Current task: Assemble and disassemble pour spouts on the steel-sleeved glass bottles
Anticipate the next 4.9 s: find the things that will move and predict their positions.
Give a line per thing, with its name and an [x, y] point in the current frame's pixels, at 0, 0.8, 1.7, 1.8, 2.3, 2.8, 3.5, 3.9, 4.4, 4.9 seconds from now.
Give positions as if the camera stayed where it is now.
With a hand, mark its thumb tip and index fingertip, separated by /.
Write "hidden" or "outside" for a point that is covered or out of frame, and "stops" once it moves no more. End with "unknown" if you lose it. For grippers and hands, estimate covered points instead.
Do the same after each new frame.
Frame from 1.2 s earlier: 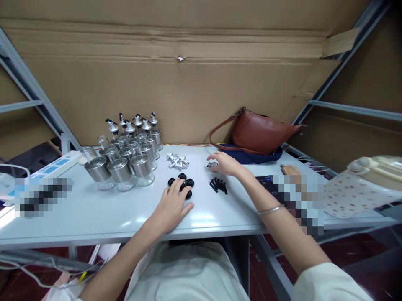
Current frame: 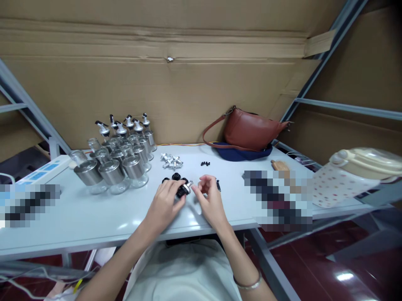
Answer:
silver metal spout cover: [187, 187] [194, 182] [189, 189] [189, 189] [183, 189] [177, 187] [183, 187] [185, 186] [185, 190] [188, 190]
black round spout stopper: [181, 191] [198, 186] [194, 189] [195, 189] [190, 190] [192, 186] [190, 187] [191, 186] [190, 189] [194, 190]
left hand: [183, 194]/[186, 183] [182, 194]/[193, 187] [185, 191]/[185, 189] [185, 191]/[185, 189] [180, 188]/[177, 191] [172, 179]/[166, 196] [180, 187]/[180, 190] [183, 190]/[183, 188] [183, 187]/[179, 203] [185, 192]/[188, 191]
right hand: [194, 185]/[197, 181] [196, 188]/[193, 186] [195, 188]/[191, 196] [195, 189]/[191, 194] [190, 192]/[184, 190] [195, 190]/[188, 181] [194, 192]/[191, 185] [196, 191]/[193, 183] [197, 192]/[191, 189] [196, 187]/[193, 190]

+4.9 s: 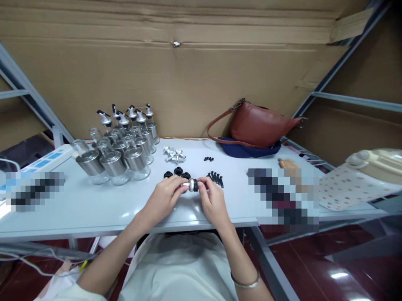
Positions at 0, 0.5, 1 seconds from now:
left hand: [187, 186]/[190, 186] [188, 184]/[187, 197] [186, 184]/[184, 198]

